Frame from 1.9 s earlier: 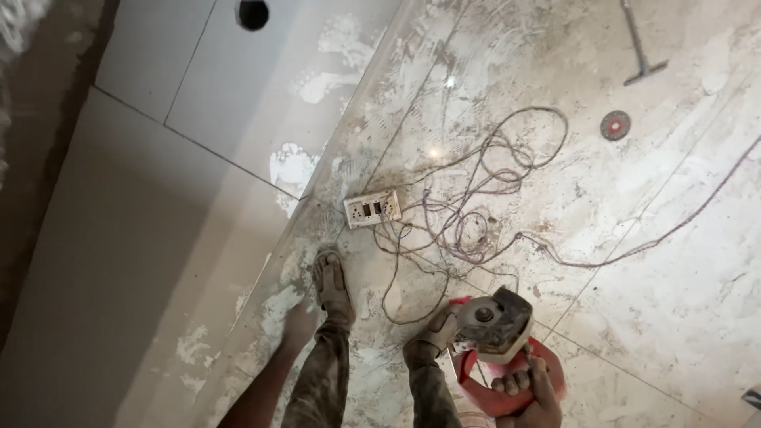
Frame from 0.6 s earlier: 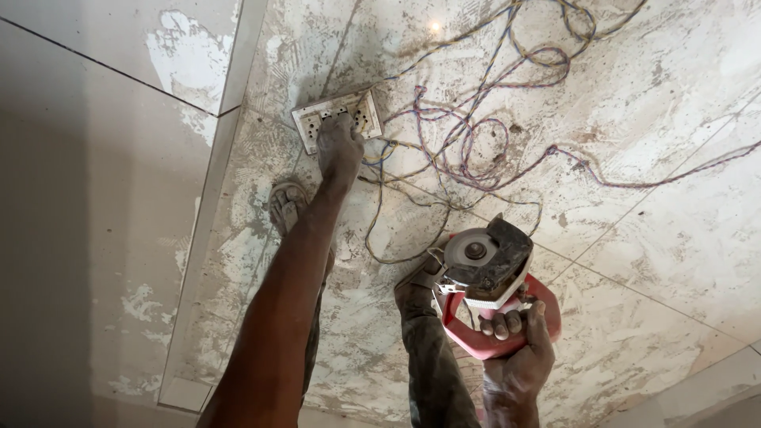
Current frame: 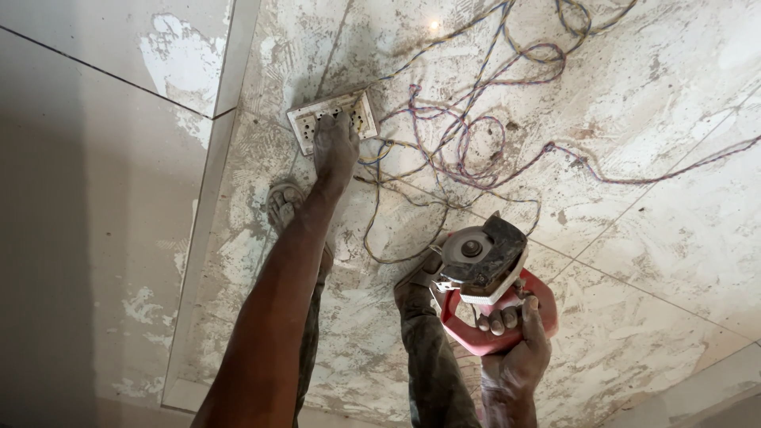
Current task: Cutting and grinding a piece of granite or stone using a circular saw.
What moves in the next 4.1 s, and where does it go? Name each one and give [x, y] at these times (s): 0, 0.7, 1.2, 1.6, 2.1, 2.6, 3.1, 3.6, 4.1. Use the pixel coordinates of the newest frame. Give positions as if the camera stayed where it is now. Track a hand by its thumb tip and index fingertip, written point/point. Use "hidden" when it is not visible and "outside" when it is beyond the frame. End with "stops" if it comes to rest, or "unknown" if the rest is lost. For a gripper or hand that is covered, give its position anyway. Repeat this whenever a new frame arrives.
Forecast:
red-handled circular saw: [492, 283] [492, 282] [492, 279] [493, 284] [506, 288] [567, 399] hidden hidden hidden
left hand: [353, 131]/[346, 124] [347, 132]/[349, 126] [344, 127]/[337, 124] [311, 195]/[310, 192] [314, 230]/[308, 231] [265, 364]/[255, 354] [270, 416]/[278, 408] outside outside
right hand: [536, 304]/[522, 296] [535, 302]/[522, 293] [537, 299]/[523, 291] [536, 302]/[523, 298] [554, 308]/[538, 299] [643, 422]/[614, 400] unknown

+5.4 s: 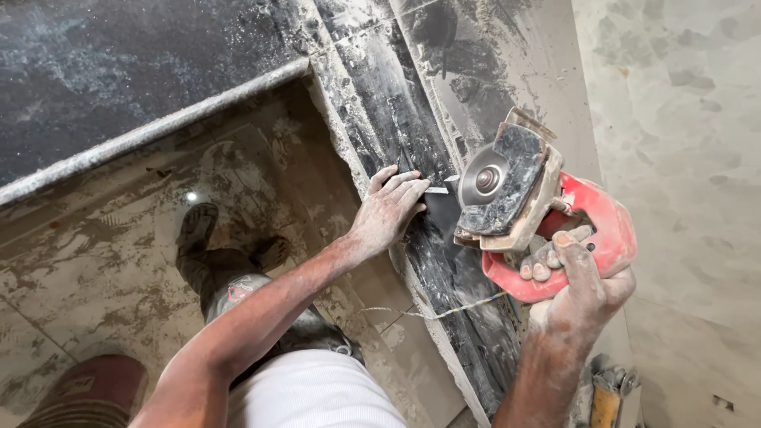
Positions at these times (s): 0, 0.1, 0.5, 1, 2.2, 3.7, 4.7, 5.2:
left hand: [422, 208]/[426, 183] [422, 208]/[426, 183] [424, 206]/[428, 182] [423, 205]/[428, 180] [418, 201]/[425, 180] [416, 201]/[426, 179] [413, 195]/[426, 173] [416, 195]/[425, 173]

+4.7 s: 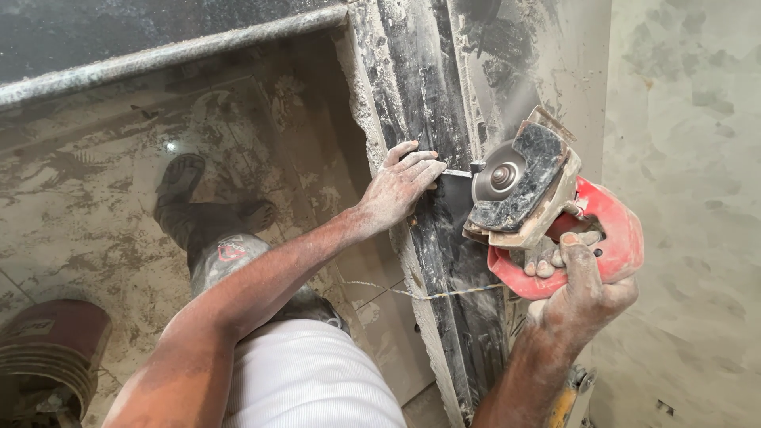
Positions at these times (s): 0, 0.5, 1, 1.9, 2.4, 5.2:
red-handled circular saw: [551, 204] [550, 206] [543, 200] [556, 186] [547, 188] hidden
left hand: [426, 187]/[442, 165] [430, 187]/[441, 165] [426, 183]/[441, 160] [430, 182]/[443, 162] [429, 182]/[440, 160] [491, 91]/[475, 107]
right hand: [570, 238]/[580, 234] [569, 239]/[579, 235] [566, 234]/[573, 226] [580, 218]/[585, 215] [573, 220]/[580, 218] unknown

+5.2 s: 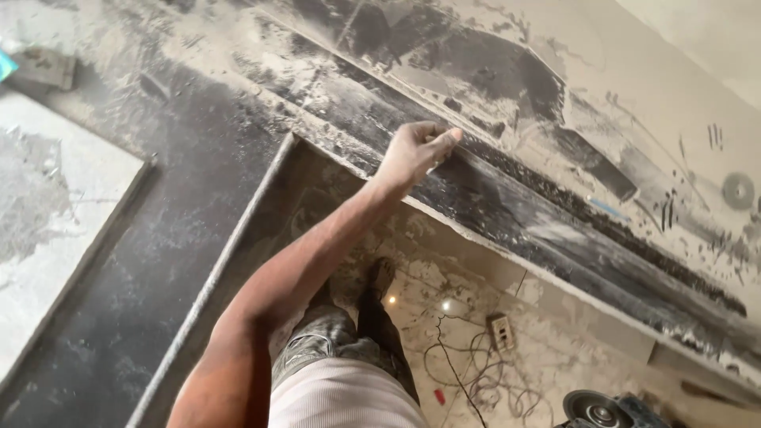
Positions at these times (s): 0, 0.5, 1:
small thin stone piece: hidden [432, 149] [405, 145]
left hand: [456, 133]/[452, 145] [429, 135]/[432, 134] [416, 179]/[398, 147]

